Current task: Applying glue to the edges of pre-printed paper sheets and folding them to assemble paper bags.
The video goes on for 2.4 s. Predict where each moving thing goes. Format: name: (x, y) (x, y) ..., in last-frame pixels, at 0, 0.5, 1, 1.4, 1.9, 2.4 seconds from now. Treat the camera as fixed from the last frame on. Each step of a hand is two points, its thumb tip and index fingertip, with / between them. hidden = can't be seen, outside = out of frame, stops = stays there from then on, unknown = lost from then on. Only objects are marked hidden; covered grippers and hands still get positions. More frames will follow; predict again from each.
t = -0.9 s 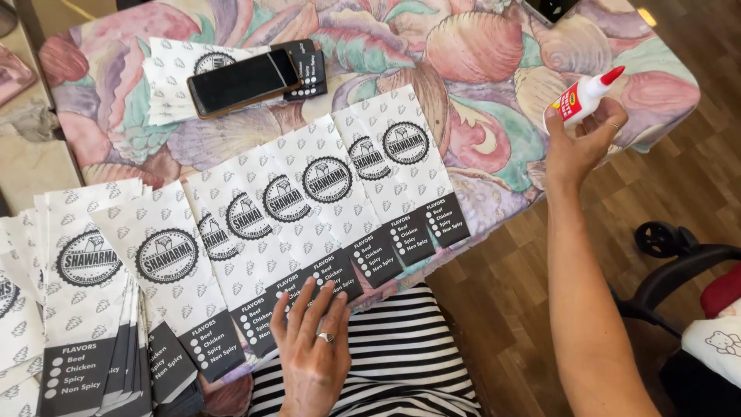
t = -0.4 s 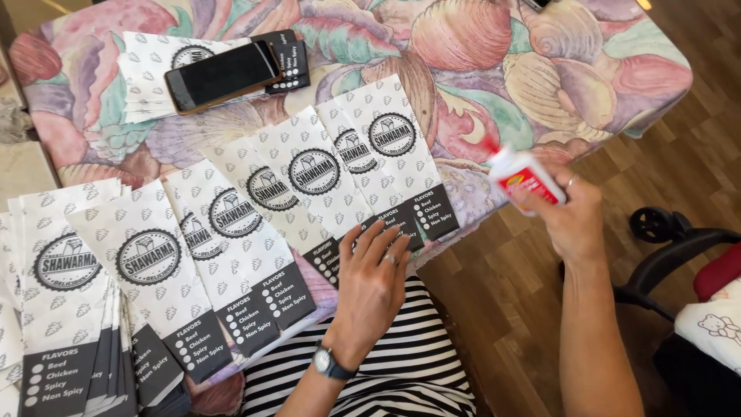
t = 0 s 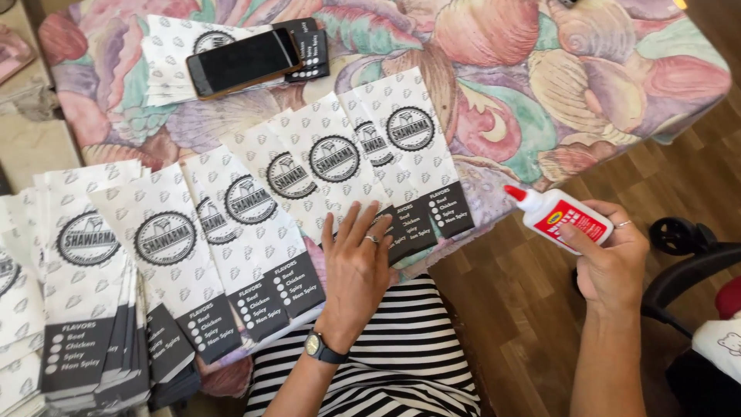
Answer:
white glue bottle with red cap: (564, 220) (540, 205) (539, 148) (528, 146) stops
left hand: (387, 238)/(388, 218) (385, 263)/(362, 241) (357, 269)/(359, 254) (357, 275)/(352, 279) (353, 278)/(348, 281) (352, 282)/(346, 287)
right hand: (564, 229)/(584, 208) (547, 216)/(568, 199) (527, 150)/(559, 129) (519, 166)/(567, 150) (398, 259)/(395, 247) (385, 265)/(384, 266)

